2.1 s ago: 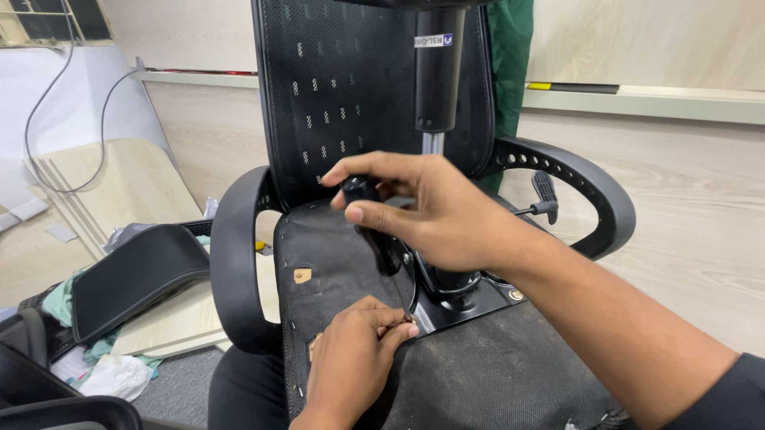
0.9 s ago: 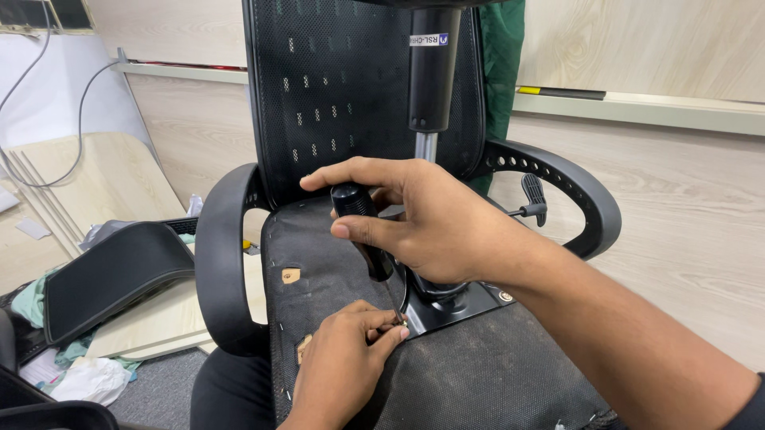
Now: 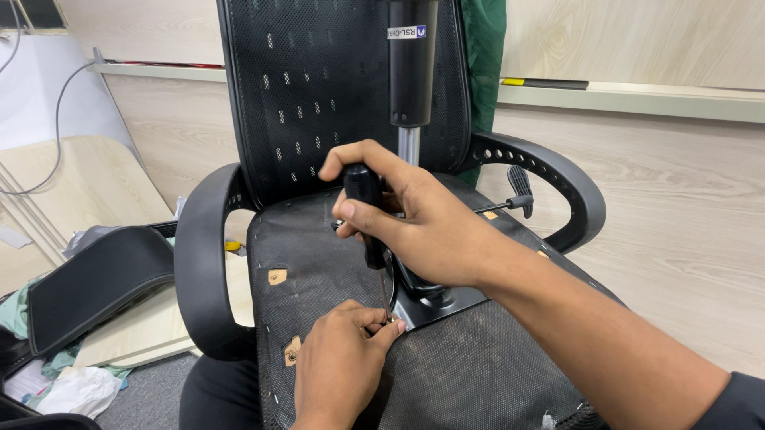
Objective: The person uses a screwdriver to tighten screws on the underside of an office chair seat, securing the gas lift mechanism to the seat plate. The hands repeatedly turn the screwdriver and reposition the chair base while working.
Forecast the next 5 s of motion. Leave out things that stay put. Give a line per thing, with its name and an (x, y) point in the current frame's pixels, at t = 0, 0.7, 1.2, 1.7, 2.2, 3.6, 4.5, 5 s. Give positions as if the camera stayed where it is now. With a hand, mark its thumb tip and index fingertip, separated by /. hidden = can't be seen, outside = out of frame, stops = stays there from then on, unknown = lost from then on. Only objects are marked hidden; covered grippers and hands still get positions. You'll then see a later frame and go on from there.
black-handled screwdriver: (374, 254) (380, 250) (372, 253) (370, 255) (382, 247) (377, 249) (347, 213) (366, 260)
right hand: (331, 209)/(319, 176) (357, 202)/(337, 150) (336, 207)/(317, 149) (333, 214)/(317, 173) (351, 204)/(352, 163) (354, 210)/(332, 153) (309, 209)/(299, 187) (325, 214)/(303, 152)

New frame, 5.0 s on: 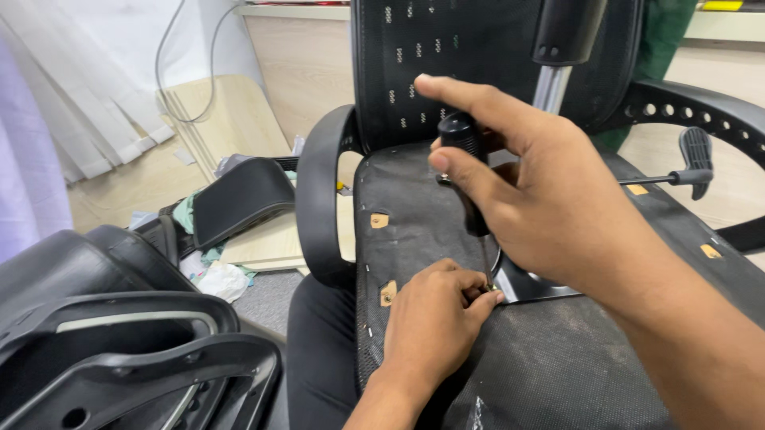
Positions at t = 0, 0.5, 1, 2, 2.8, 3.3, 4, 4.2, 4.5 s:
black-handled screwdriver: (476, 222) (471, 223) (472, 222) (486, 218) (506, 214) (512, 219) (509, 217) (511, 221) (516, 221)
right hand: (435, 162)/(419, 88) (434, 172)/(419, 109) (434, 180)/(426, 104) (450, 167)/(446, 112) (484, 137)/(458, 90) (481, 157)/(463, 122) (479, 153)/(485, 140) (488, 166)/(493, 139) (498, 148)/(507, 146)

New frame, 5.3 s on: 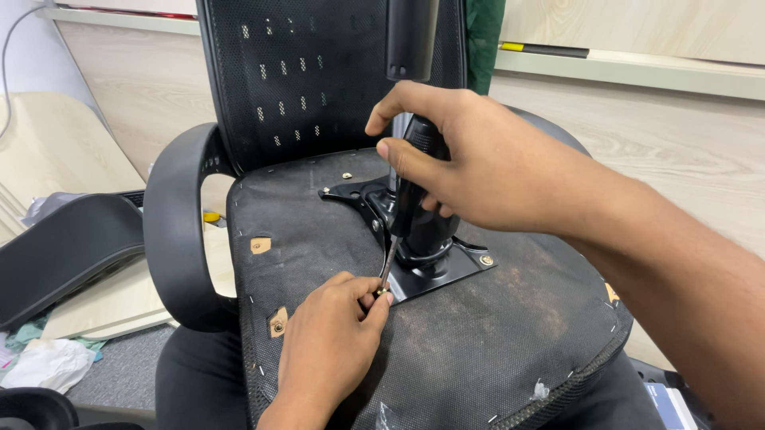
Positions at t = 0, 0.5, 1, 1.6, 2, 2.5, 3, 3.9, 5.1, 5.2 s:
black-handled screwdriver: (403, 219) (397, 217) (388, 216) (376, 225) (367, 230) (383, 221) (451, 179) (527, 290) stops
left hand: (386, 300)/(382, 288) (389, 294)/(380, 286) (385, 296)/(382, 288) (387, 292)/(379, 293) (388, 291)/(373, 300) (386, 300)/(383, 286) (390, 300)/(383, 295) (387, 303)/(367, 295) (357, 292)/(382, 288) (364, 297)/(377, 289)
right hand: (377, 153)/(373, 135) (366, 149)/(370, 127) (358, 157)/(366, 128) (346, 178)/(338, 127) (337, 175)/(313, 100) (355, 149)/(332, 120) (503, 95)/(490, 67) (496, 213)/(481, 221) stops

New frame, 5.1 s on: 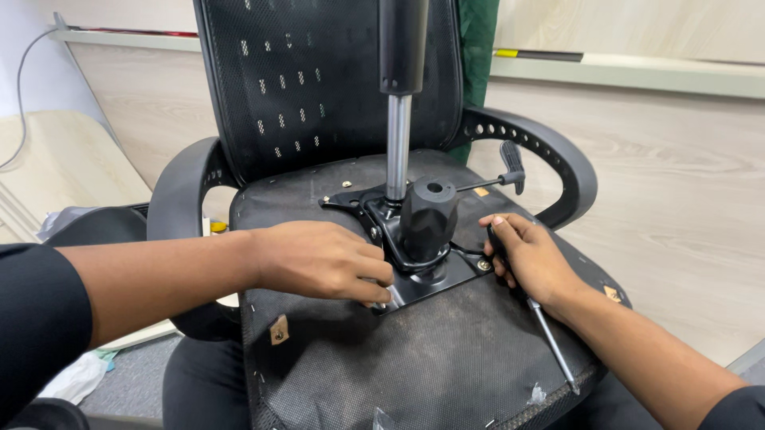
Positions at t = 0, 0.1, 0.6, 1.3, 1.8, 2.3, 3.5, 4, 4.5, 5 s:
left hand: (357, 299)/(381, 294) (364, 303)/(376, 295) (378, 309)/(366, 296) (376, 304)/(370, 300) (368, 306)/(380, 297) (367, 301)/(365, 295) (362, 305)/(353, 306) (369, 308)/(376, 296) (361, 301)/(368, 296) (360, 311)/(368, 298)

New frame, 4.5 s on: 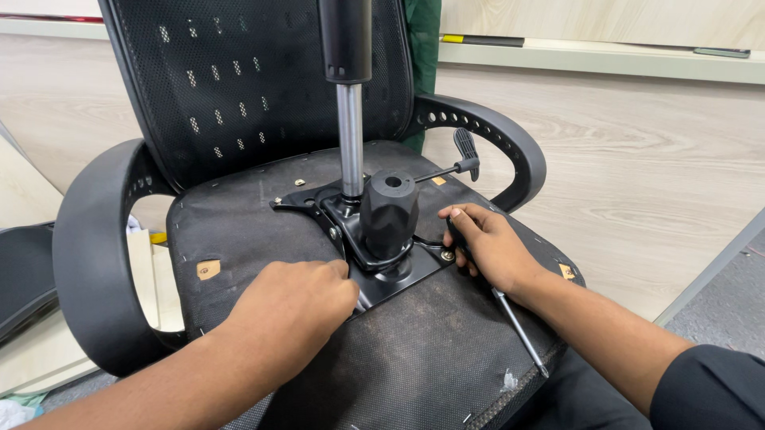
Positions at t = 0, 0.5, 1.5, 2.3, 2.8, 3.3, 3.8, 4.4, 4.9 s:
left hand: (326, 308)/(333, 302) (326, 318)/(333, 304) (348, 308)/(343, 298) (349, 306)/(337, 303) (332, 307)/(335, 300) (357, 311)/(332, 300) (343, 308)/(339, 297) (337, 308)/(330, 303) (346, 302)/(327, 302)

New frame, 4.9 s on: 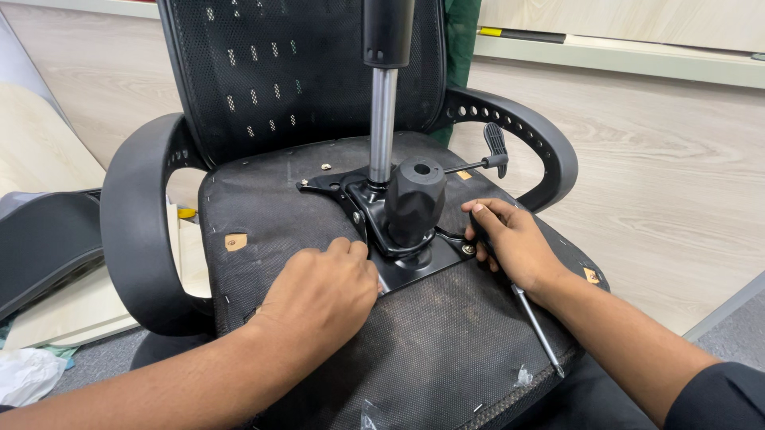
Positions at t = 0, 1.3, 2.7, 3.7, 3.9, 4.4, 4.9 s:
left hand: (367, 287)/(348, 286) (357, 286)/(351, 285) (349, 293)/(352, 284) (362, 293)/(367, 284) (353, 288)/(356, 280) (375, 289)/(349, 287) (375, 297)/(348, 273)

